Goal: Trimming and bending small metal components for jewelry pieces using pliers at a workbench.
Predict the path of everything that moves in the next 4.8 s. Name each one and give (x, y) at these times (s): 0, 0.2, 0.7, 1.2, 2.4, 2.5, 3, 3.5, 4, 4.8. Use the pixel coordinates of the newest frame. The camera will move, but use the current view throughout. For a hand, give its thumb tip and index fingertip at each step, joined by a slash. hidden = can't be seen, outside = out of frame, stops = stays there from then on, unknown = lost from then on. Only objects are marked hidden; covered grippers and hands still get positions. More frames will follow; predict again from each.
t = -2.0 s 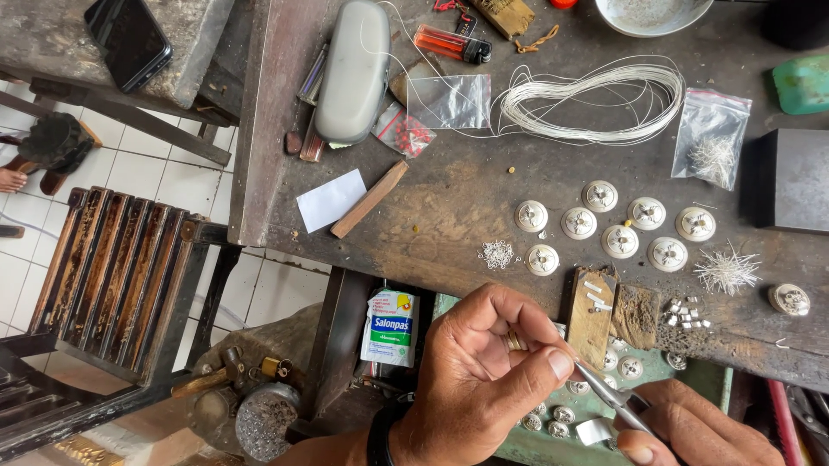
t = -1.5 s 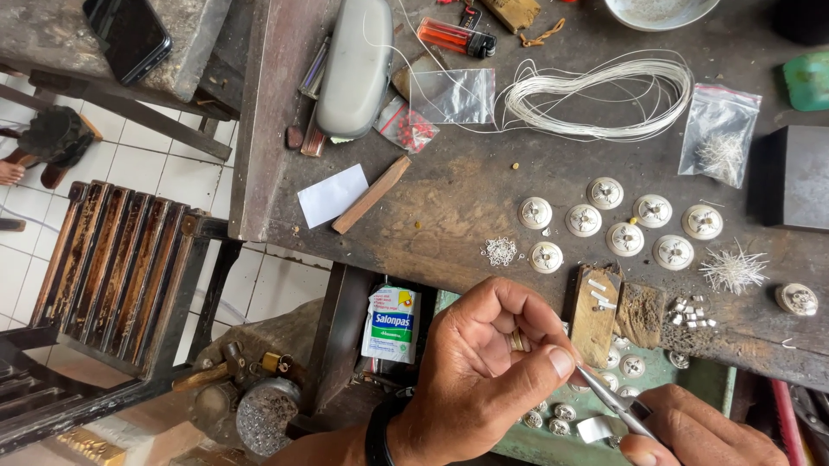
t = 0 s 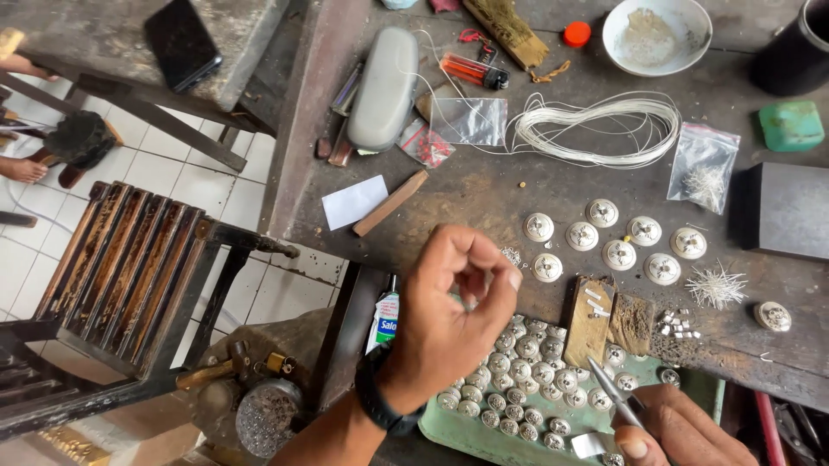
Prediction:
steel needle-nose pliers: (620, 399) (636, 406) (826, 413) outside (795, 287) (814, 287) outside outside (798, 424) (685, 444)
left hand: (514, 278)/(500, 270) (499, 267)/(494, 258) (516, 284)/(506, 284) (630, 390)/(625, 382) (634, 387)/(637, 389) (638, 389)/(640, 390) (646, 387)/(641, 384) (650, 388)/(643, 387) (649, 398)/(640, 399) (604, 401)/(617, 386)
right hand: (627, 417)/(620, 446) (637, 440)/(627, 452) (814, 464)/(759, 460) outside (773, 306)/(814, 331) (786, 314)/(813, 333) (813, 353)/outside outside (800, 463)/outside outside

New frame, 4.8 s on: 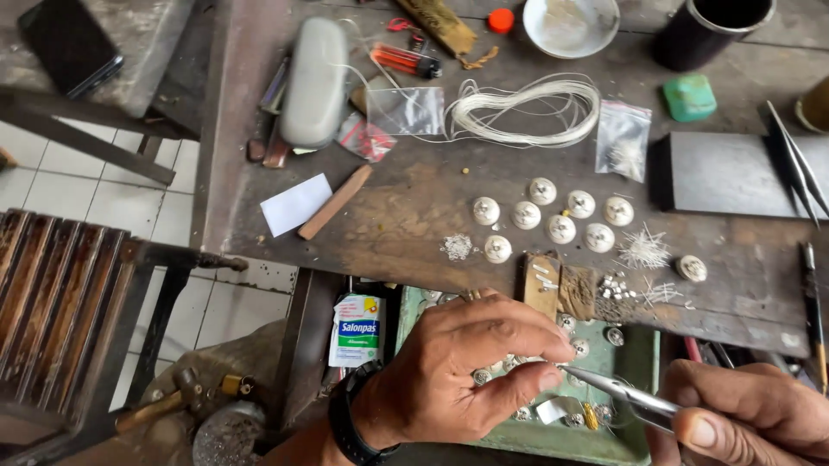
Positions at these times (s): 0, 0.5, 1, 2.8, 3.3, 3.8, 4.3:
steel needle-nose pliers: (631, 395) (678, 352) hidden (692, 377) (758, 381) (672, 409) (656, 417)
left hand: (556, 368)/(566, 352) (562, 365)/(562, 363) (600, 382)/(599, 367) unknown
right hand: (677, 422)/outside (645, 422)/(691, 419) (568, 403)/(582, 377) (626, 360)/(629, 360) (659, 369)/(692, 405) (603, 393)/(607, 378) (599, 396)/(604, 376)

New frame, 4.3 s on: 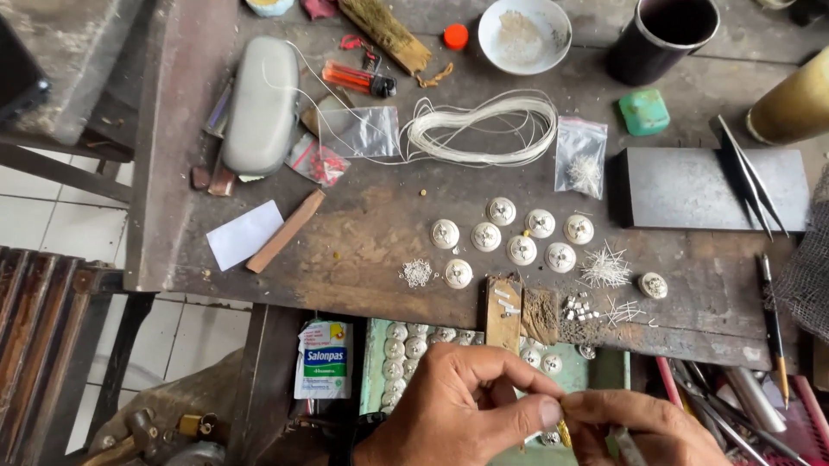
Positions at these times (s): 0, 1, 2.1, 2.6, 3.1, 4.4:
steel needle-nose pliers: (628, 447) (575, 380) hidden (539, 411) stops
left hand: (559, 408)/(562, 405) (504, 379)/(510, 381) (485, 364)/(496, 366) (488, 369)/(497, 368) (485, 384)/(492, 383) (489, 384)/(498, 380)
right hand: (572, 425)/(575, 404) (586, 424)/(564, 429) unknown

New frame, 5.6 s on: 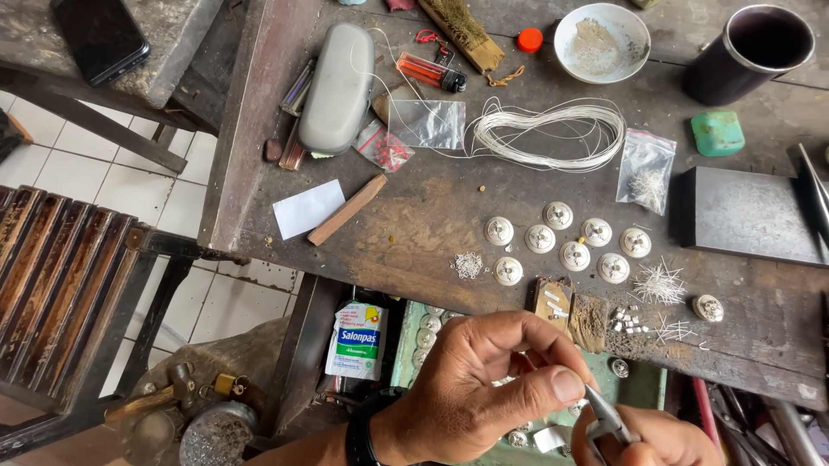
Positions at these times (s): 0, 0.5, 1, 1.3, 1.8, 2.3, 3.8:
steel needle-nose pliers: (606, 419) (613, 408) (611, 406) (620, 415) (631, 428) (631, 420) (606, 412)
tiny silver wire piece: hidden hidden hidden (581, 374) (573, 395) (589, 386) (580, 373)
left hand: (577, 384)/(577, 378) (580, 384)/(589, 372) (581, 371)/(591, 370) (579, 371)/(586, 371) (577, 371)/(606, 387) (583, 387)/(600, 378) (570, 367)/(587, 364)
right hand: (627, 452)/outside (592, 416)/(608, 411) (599, 420)/(612, 420) (635, 454)/(605, 462) (647, 460)/outside (633, 441)/outside (587, 420)/outside

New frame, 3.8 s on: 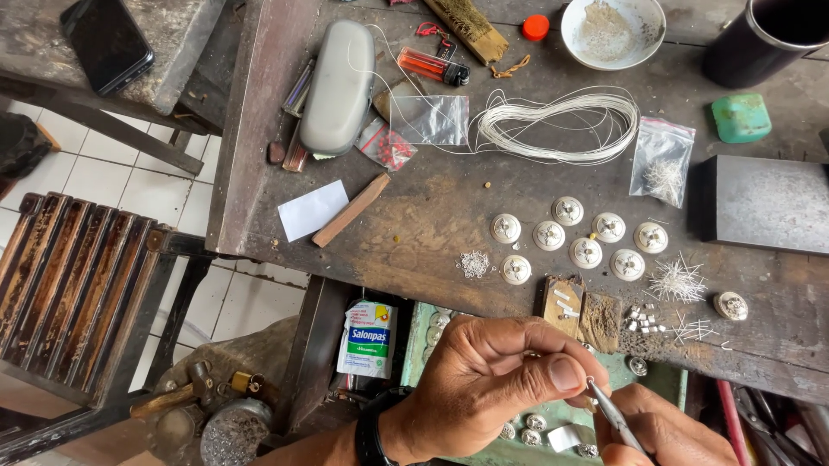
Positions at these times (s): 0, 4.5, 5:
left hand: (576, 375)/(595, 371) (549, 365)/(565, 380) (554, 361)/(559, 374)

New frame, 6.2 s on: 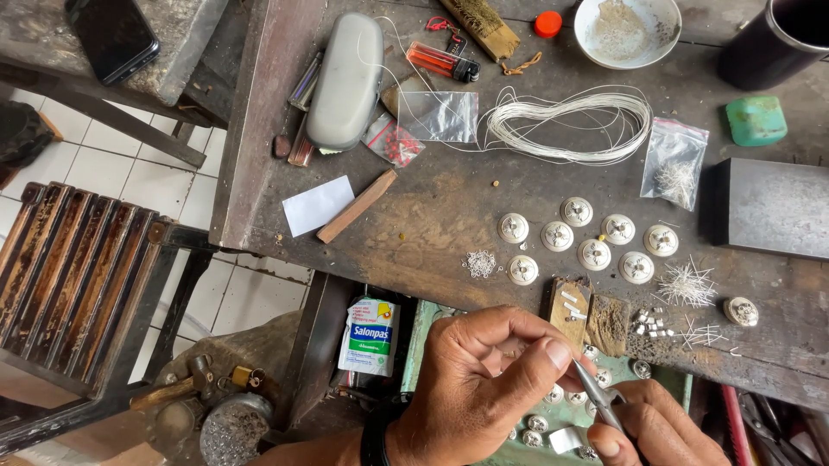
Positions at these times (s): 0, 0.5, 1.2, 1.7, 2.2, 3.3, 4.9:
steel needle-nose pliers: (601, 403) (605, 403) (610, 404) outside (740, 342) outside hidden
tiny silver wire piece: hidden (575, 359) (559, 306) (548, 267) hidden hidden hidden
left hand: (563, 348)/(574, 362) (563, 341)/(574, 359) (566, 330)/(574, 344) (534, 267)/(540, 259) (502, 297)/(509, 277) (656, 444)/(663, 414) (577, 389)/(588, 386)
right hand: (598, 426)/(597, 442) (603, 422)/(603, 444) (616, 431)/(609, 433) (792, 362)/(807, 365) (733, 350)/(751, 378) (688, 433)/outside unknown

